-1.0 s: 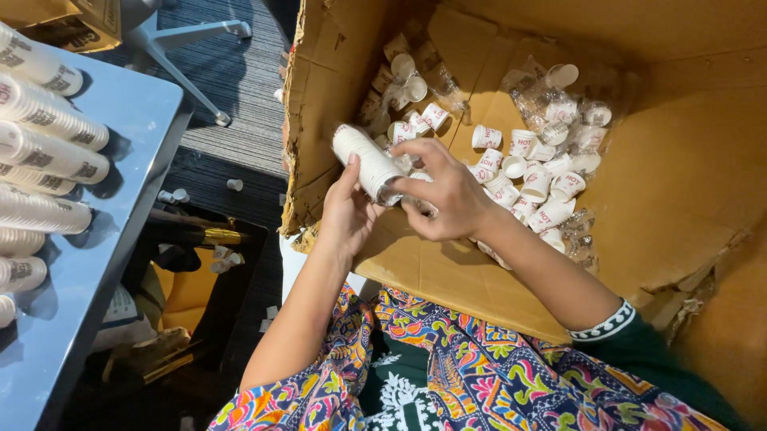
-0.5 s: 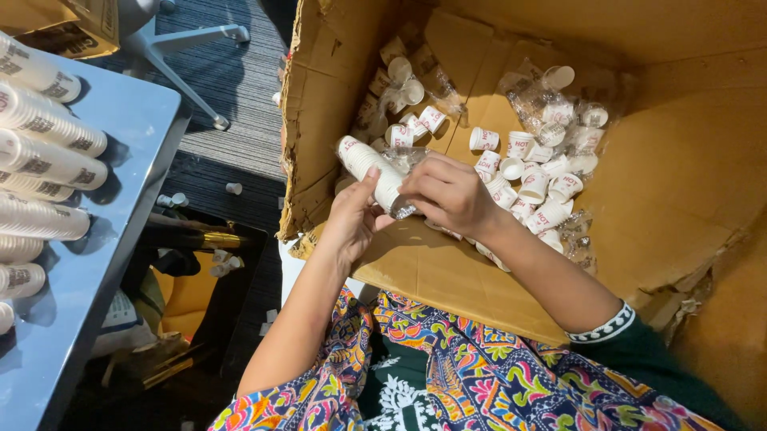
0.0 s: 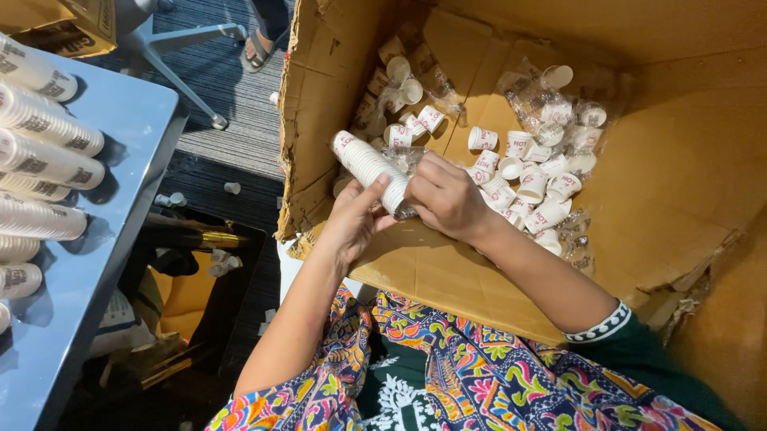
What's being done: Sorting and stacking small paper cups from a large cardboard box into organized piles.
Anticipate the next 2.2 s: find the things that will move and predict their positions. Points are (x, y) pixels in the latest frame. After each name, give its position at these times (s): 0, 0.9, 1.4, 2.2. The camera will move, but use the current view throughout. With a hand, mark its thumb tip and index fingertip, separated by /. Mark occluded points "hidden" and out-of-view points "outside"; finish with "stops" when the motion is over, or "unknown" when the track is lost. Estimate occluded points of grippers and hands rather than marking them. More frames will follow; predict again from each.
plastic-wrapped stack of white paper cups: (372, 171) (363, 151) (274, 159) outside
left hand: (377, 174)/(388, 176) (395, 184)/(381, 158) (340, 201)/(301, 148) (50, 248)/outside
right hand: (407, 199)/(417, 195) (416, 185)/(422, 179) (393, 191)/(402, 162) (427, 157)/(430, 138)

